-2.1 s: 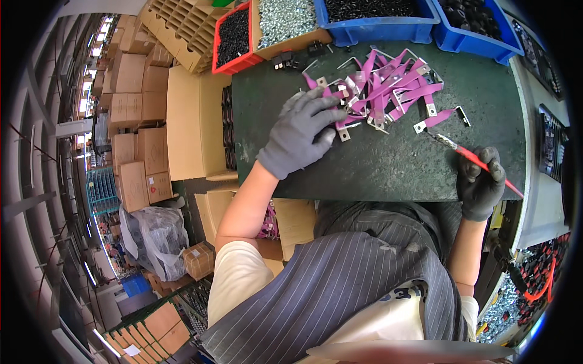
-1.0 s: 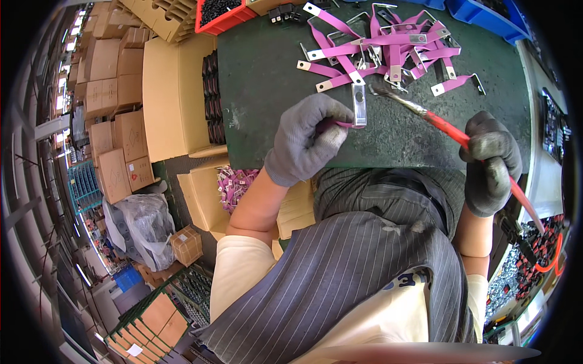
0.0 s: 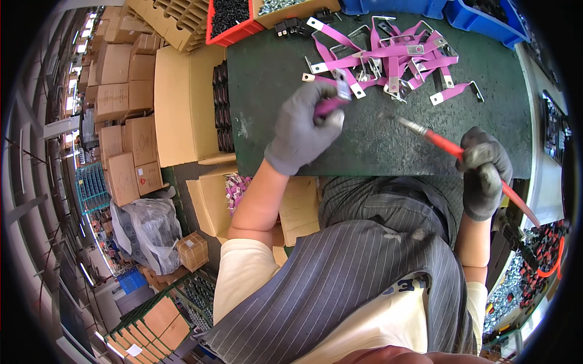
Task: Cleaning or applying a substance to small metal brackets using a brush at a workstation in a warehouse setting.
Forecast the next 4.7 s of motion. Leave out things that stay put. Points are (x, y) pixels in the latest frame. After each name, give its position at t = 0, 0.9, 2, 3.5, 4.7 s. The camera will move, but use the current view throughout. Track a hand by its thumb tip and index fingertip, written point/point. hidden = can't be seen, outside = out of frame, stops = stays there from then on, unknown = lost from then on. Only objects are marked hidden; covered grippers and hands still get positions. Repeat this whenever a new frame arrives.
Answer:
red-handled brush: (458, 152) (459, 135) (455, 166) (477, 138) (452, 167)
bunch of pink metal brackets: (332, 101) (346, 77) (356, 114) (341, 68) (348, 118)
left hand: (337, 113)/(336, 97) (349, 80)/(345, 64) (361, 124)/(363, 117) (355, 70)/(330, 59) (365, 130)/(362, 110)
right hand: (489, 172)/(470, 164) (485, 143)/(467, 131) (510, 177)/(481, 184) (509, 140)/(481, 132) (483, 196)/(475, 176)

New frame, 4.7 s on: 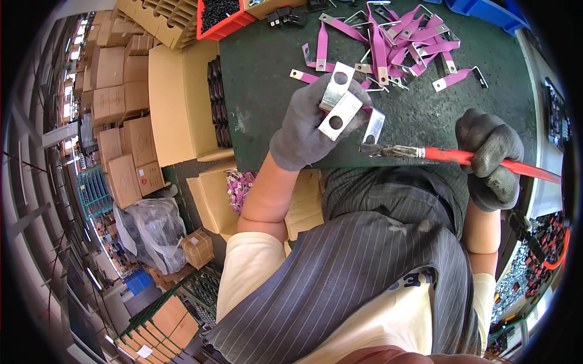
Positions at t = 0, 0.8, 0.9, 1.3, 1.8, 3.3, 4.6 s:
red-handled brush: (461, 157) (465, 157) (467, 158) (461, 115) (456, 108) (478, 117) (472, 143)
bunch of pink metal brackets: (349, 107) (350, 109) (325, 89) (339, 91) (353, 105) (275, 58) (334, 106)
left hand: (367, 119)/(364, 98) (364, 119)/(361, 87) (341, 91)/(340, 78) (346, 93)/(361, 80) (356, 106)/(379, 107) (297, 62)/(295, 52) (354, 114)/(354, 94)
right hand: (493, 189)/(484, 167) (501, 168)/(487, 154) (488, 169)/(476, 154) (499, 131)/(476, 113) (490, 123)/(467, 99) (502, 135)/(488, 113) (512, 165)/(494, 144)

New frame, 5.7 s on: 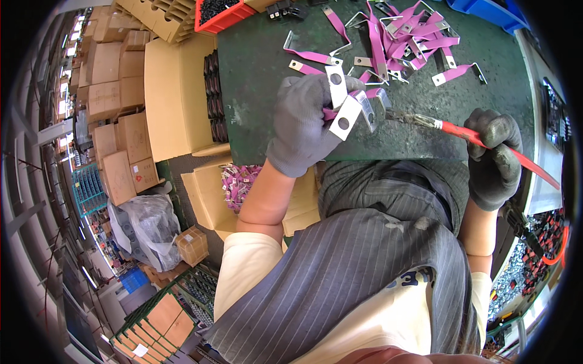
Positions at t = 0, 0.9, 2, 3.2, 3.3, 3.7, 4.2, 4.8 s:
red-handled brush: (473, 136) (462, 156) (467, 99) (473, 127) (474, 125) (482, 135) (484, 124) (477, 116)
bunch of pink metal brackets: (351, 104) (353, 113) (292, 64) (336, 131) (335, 132) (339, 136) (311, 95) (303, 89)
left hand: (359, 107)/(356, 90) (351, 108)/(352, 89) (304, 66)/(292, 59) (333, 127)/(356, 113) (336, 124)/(357, 116) (346, 136)/(360, 124) (340, 106)/(334, 88) (303, 95)/(301, 79)
right hand: (504, 154)/(490, 143) (478, 173)/(463, 155) (497, 115)/(471, 87) (499, 144)/(487, 136) (503, 145)/(490, 136) (510, 165)/(496, 150) (511, 151)/(497, 133) (495, 131)/(483, 113)

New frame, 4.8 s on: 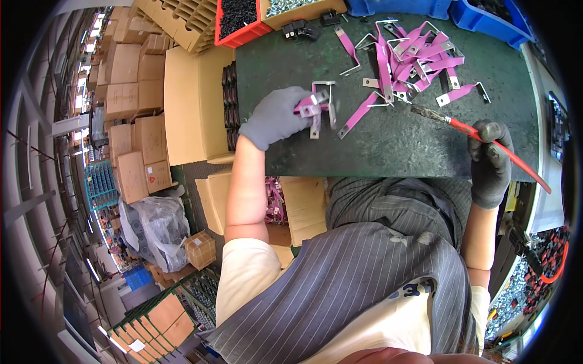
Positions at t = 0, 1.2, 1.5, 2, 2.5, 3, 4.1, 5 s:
red-handled brush: (478, 136) (457, 161) (457, 176) (470, 164) (473, 141) (474, 145) (461, 174) (478, 145)
bunch of pink metal brackets: (315, 106) (321, 142) (323, 145) (311, 121) (349, 63) (314, 95) (336, 121) (313, 97)
left hand: (315, 113)/(314, 96) (344, 143)/(340, 119) (340, 136)/(338, 118) (325, 119)/(330, 97) (345, 64)/(355, 50) (340, 103)/(339, 84) (355, 132)/(356, 113) (339, 101)/(339, 91)
right hand: (495, 150)/(485, 132) (479, 170)/(471, 160) (478, 195)/(467, 176) (477, 174)/(469, 160) (488, 143)/(475, 131) (500, 155)/(488, 141) (475, 201)/(469, 184) (492, 153)/(481, 143)

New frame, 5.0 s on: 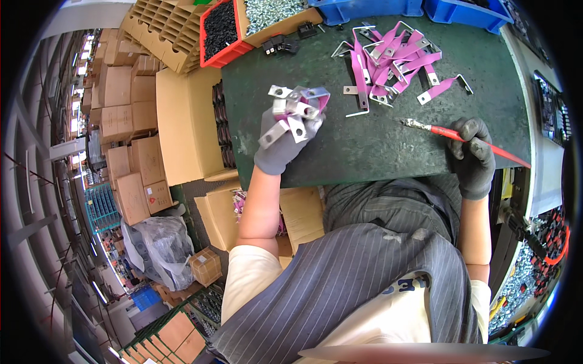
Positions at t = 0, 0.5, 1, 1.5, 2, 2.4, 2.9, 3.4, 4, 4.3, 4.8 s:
red-handled brush: (463, 138) (450, 168) (449, 177) (446, 185) (453, 180) (483, 139) (483, 138) (483, 131) (485, 126) (482, 133) (475, 140)
bunch of pink metal brackets: (296, 111) (320, 151) (326, 155) (321, 151) (325, 142) outside outside hidden hidden hidden hidden
pink metal bracket: hidden hidden hidden hidden hidden hidden hidden (359, 65) (350, 75) (314, 61) (388, 137)
left hand: (322, 112)/(320, 102) (284, 125)/(324, 124) (326, 146)/(329, 125) (291, 126)/(324, 121) (335, 146)/(335, 115) outside outside (344, 78)/(363, 71) (355, 83)/(333, 73) (323, 72)/(320, 63) (385, 147)/(389, 138)
right hand: (478, 144)/(466, 136) (475, 195)/(466, 179) (474, 211)/(465, 190) (458, 223)/(460, 212) (458, 219)/(457, 205) (493, 153)/(484, 143) (492, 152)/(483, 140) (500, 149)/(489, 136) (509, 137)/(490, 117) (499, 145)/(484, 123) (497, 164)/(491, 145)

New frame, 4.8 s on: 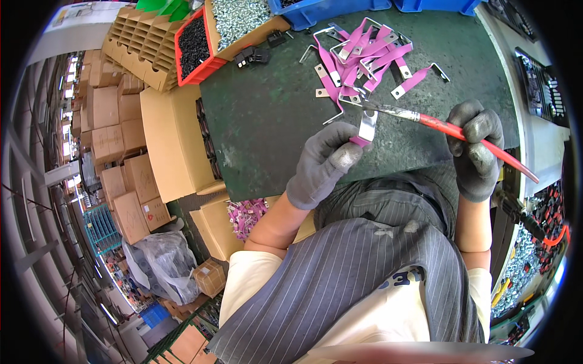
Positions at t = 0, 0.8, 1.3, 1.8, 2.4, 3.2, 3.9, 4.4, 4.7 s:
red-handled brush: (453, 130) (468, 148) (464, 148) (460, 149) (463, 167) (451, 130) (446, 126) (470, 118) (462, 125)
pink metal bracket: (362, 138) (353, 152) (354, 153) (360, 152) (342, 148) (335, 130) (339, 131) (319, 123) (340, 117)
left hand: (359, 149)/(364, 139) (350, 163)/(352, 153) (358, 162)/(354, 152) (354, 156)/(349, 146) (350, 155)/(343, 145) (322, 122)/(346, 137) (329, 125)/(352, 141) (312, 119)/(327, 106) (325, 114)/(346, 101)
right hand: (479, 153)/(471, 134) (487, 172)/(483, 154) (485, 166)/(476, 144) (472, 155)/(464, 143) (465, 175)/(465, 167) (473, 128)/(454, 115) (471, 130)/(451, 113) (497, 127)/(471, 102) (488, 123)/(463, 110)

